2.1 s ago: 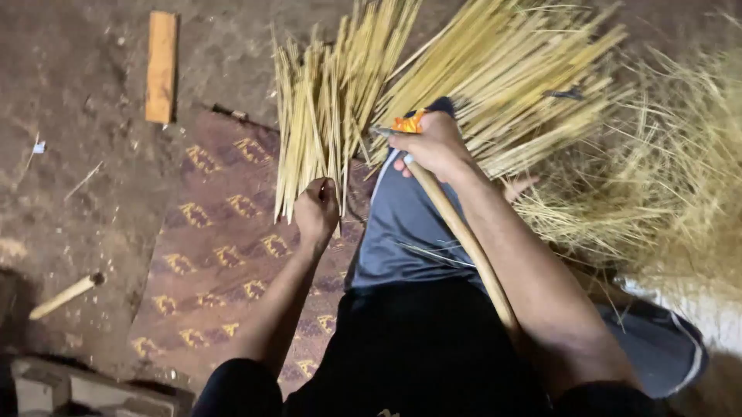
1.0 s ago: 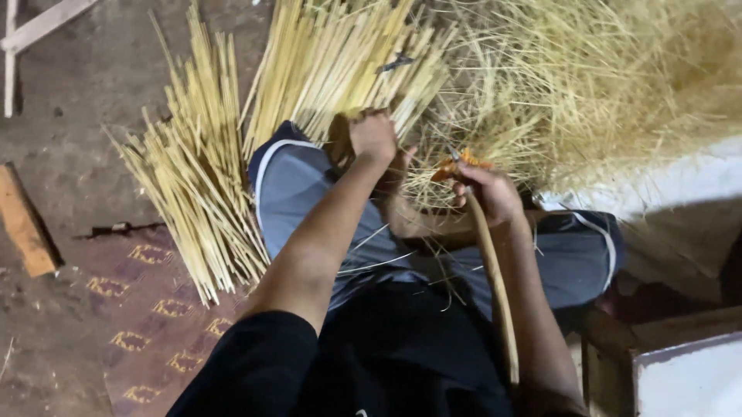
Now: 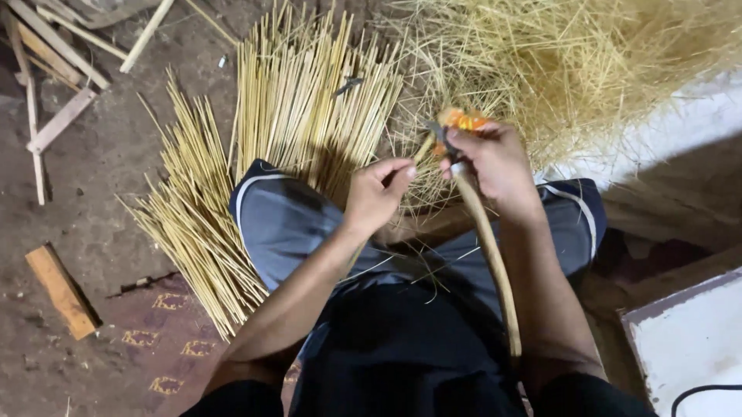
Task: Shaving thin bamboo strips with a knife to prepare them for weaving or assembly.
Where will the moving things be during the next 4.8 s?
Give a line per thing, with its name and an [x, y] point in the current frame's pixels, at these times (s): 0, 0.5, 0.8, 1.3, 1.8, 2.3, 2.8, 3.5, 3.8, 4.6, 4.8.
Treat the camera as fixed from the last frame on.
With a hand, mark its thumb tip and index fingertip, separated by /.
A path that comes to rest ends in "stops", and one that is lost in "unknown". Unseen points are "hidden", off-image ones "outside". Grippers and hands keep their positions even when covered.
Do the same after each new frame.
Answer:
knife with long curved wooden handle: [486, 235] [486, 259] [492, 257] [500, 260] [499, 257] [490, 286] [473, 294] [474, 289] [458, 287] [511, 257] [475, 288]
thin bamboo strip: [410, 164] [387, 166] [390, 165] [390, 165] hidden hidden hidden hidden hidden hidden hidden
thin bamboo strip: hidden hidden hidden [399, 29] [475, 133] [499, 129] [503, 136] [438, 109] [474, 133] [469, 153] [494, 149]
left hand: [413, 173]/[415, 166] [389, 115]/[385, 121] [392, 119]/[379, 116] [394, 80]/[390, 77] [386, 186]/[389, 186] [391, 213]/[396, 213] [392, 221]/[394, 241] [358, 204]/[360, 197] [380, 218]/[386, 210] [366, 223]/[373, 215] [378, 227]/[385, 219]
right hand: [451, 129]/[454, 134] [451, 160]/[455, 172] [460, 160]/[463, 174] [480, 161]/[477, 175] [487, 156]/[486, 162] [472, 172]/[473, 177] [417, 215]/[413, 207] [440, 194]/[438, 199] [409, 199]/[417, 211] [484, 147]/[492, 154] [422, 211]/[415, 196]

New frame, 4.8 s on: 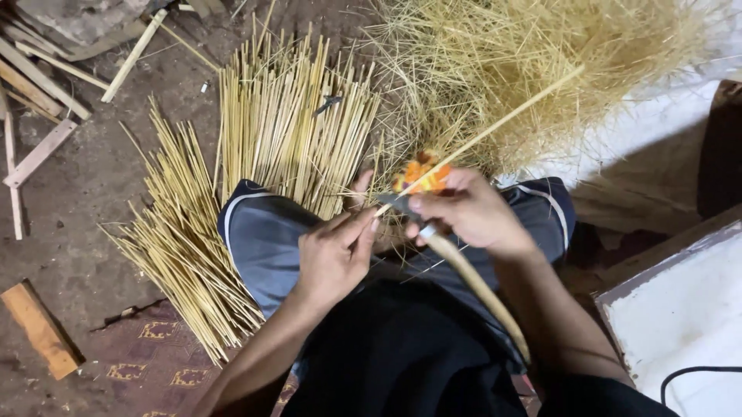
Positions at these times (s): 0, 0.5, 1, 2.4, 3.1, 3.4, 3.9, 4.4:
knife with long curved wooden handle: [468, 272] [473, 279] [493, 259] [470, 261] [491, 265] [516, 243] [525, 250] [521, 248]
thin bamboo strip: [477, 140] [495, 131] [479, 147] [325, 195] [458, 160] [449, 160] [446, 170] [442, 172]
left hand: [372, 222]/[379, 213] [386, 223]/[396, 220] [372, 233]/[384, 232] [400, 177]/[398, 177] [368, 224]/[376, 216] [366, 221]/[375, 217] [372, 235]/[379, 237] [372, 240]/[383, 244]
right hand: [413, 204]/[406, 189] [415, 212]/[411, 207] [448, 184]/[442, 176] [432, 171]/[439, 175] [445, 180]/[441, 172] [493, 139]/[490, 141] [521, 158]/[501, 124] [495, 161]/[485, 132]

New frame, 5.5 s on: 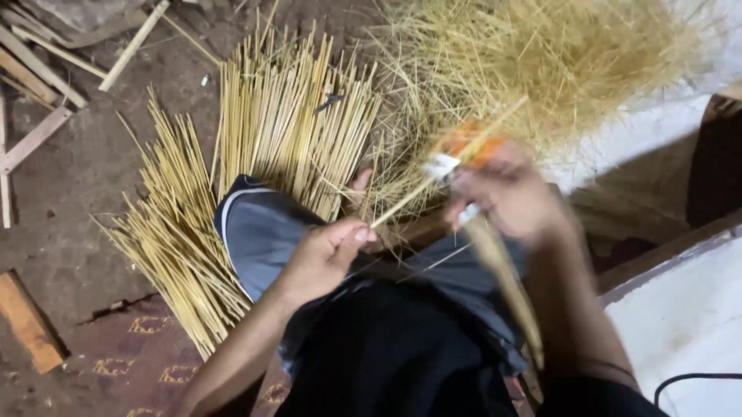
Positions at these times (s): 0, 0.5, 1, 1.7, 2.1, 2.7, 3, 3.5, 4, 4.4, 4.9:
knife with long curved wooden handle: [494, 257] [491, 264] [456, 274] [449, 270] [529, 232] [486, 277] [528, 235] [487, 219] [293, 260] [286, 273] [370, 191]
thin bamboo strip: [443, 167] [439, 176] [450, 156] [279, 171] [477, 141] [514, 127] [471, 149] [254, 122] [130, 263] [120, 276] hidden
left hand: [360, 234]/[374, 239] [355, 238]/[365, 230] [361, 216]/[374, 211] [323, 168]/[324, 152] [349, 226]/[359, 223] [376, 226]/[383, 217] [341, 239]/[351, 233] [261, 238]/[262, 226] [191, 310]/[205, 310] [199, 308]/[198, 311] [268, 160]/[264, 156]
right hand: [461, 185]/[445, 154] [444, 192]/[433, 176] [400, 207]/[399, 202] [409, 188]/[405, 183] [518, 134]/[506, 125] [422, 193]/[415, 179] [498, 142]/[496, 136] [460, 110]/[458, 105] [181, 239]/[189, 234] [182, 267]/[191, 259] [310, 117]/[315, 119]

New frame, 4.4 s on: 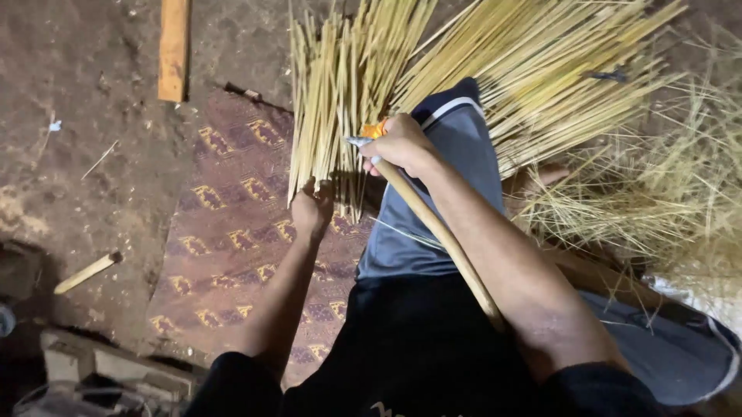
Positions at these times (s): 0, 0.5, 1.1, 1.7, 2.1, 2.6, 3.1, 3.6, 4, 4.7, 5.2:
knife with long curved wooden handle: [438, 229] [595, 237] [593, 318] [738, 404] outside outside outside outside outside outside outside
thin bamboo strip: hidden hidden hidden outside outside [722, 266] [706, 297] outside outside [707, 301] [581, 156]
left hand: [326, 182]/[318, 181] [523, 124]/[526, 118] [534, 134]/[531, 138] [740, 234]/[730, 242] [630, 293]/[628, 300] [560, 266]/[569, 262] [554, 280]/[566, 288] [576, 296]/[588, 304] [591, 305]/[594, 320] [550, 284]/[562, 286] [590, 226]/[604, 210]
right hand: [366, 150]/[372, 147] [623, 125]/[615, 127] [649, 222]/[632, 225] outside [693, 330]/[691, 319] outside outside outside outside outside outside

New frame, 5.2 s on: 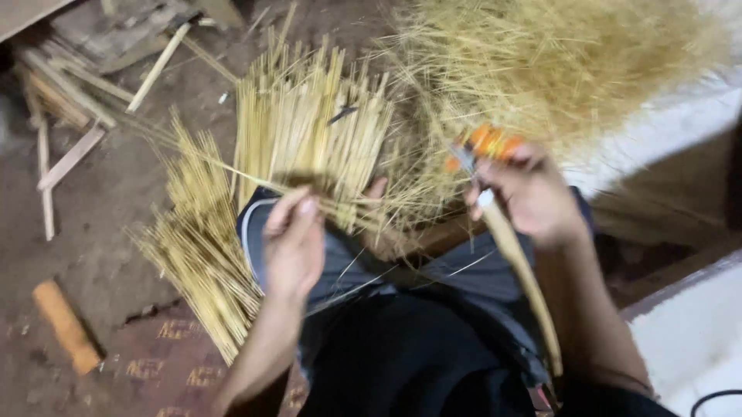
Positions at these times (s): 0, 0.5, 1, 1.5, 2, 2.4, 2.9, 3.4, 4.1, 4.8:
knife with long curved wooden handle: [514, 253] [519, 251] [531, 251] [506, 267] [530, 245] [565, 234] [544, 232] [488, 265] [504, 251] [447, 239]
thin bamboo strip: [249, 176] [447, 176] [458, 185] [463, 167] [455, 168] [444, 176] [452, 177] [466, 160] [434, 169] [302, 149]
left hand: [310, 202]/[309, 186] [367, 222]/[369, 204] [358, 242]/[365, 236] [363, 231]/[367, 229] [350, 231]/[357, 223] [336, 244]/[342, 240] [352, 243]/[355, 240] [360, 231]/[367, 222] [365, 233]/[372, 232] [296, 232]/[296, 229]
right hand: [481, 164]/[480, 160] [496, 153]/[498, 165] [501, 170]/[493, 184] [460, 196]/[454, 194] [508, 149]/[502, 141] [550, 130]/[556, 143] [517, 143]/[525, 152] [443, 190]/[437, 177] [472, 165]/[474, 157] [405, 155]/[406, 156]

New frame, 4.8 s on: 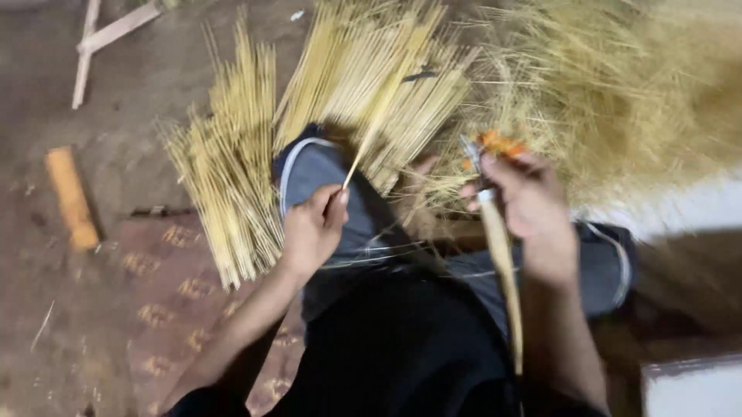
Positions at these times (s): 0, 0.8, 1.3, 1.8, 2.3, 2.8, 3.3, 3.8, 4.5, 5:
knife with long curved wooden handle: [500, 250] [319, 233] [460, 198] [498, 252] [511, 264] [635, 263] [659, 291] [615, 285] [545, 316] [551, 322]
thin bamboo strip: [380, 114] [172, 193] hidden hidden hidden hidden hidden hidden hidden hidden
thin bamboo strip: hidden hidden hidden hidden [442, 64] [578, 158] [526, 184] [531, 188] [578, 174] [569, 181]
left hand: [346, 197]/[345, 194] [232, 237]/[226, 241] [362, 124]/[359, 120] [386, 125]/[380, 116] [431, 82]/[436, 73] [438, 196]/[444, 183] [403, 217]/[410, 212] [406, 228]/[415, 226] [438, 227]/[450, 232] [436, 234]/[448, 235]
right hand: [485, 152]/[483, 154] [230, 199]/[237, 198] [427, 108]/[428, 113] [490, 159]/[476, 163] [512, 160]/[499, 169] [680, 149]/[671, 145] [699, 178]/[715, 201] [617, 177]/[625, 180] [503, 220]/[495, 214] [501, 232]/[491, 223]

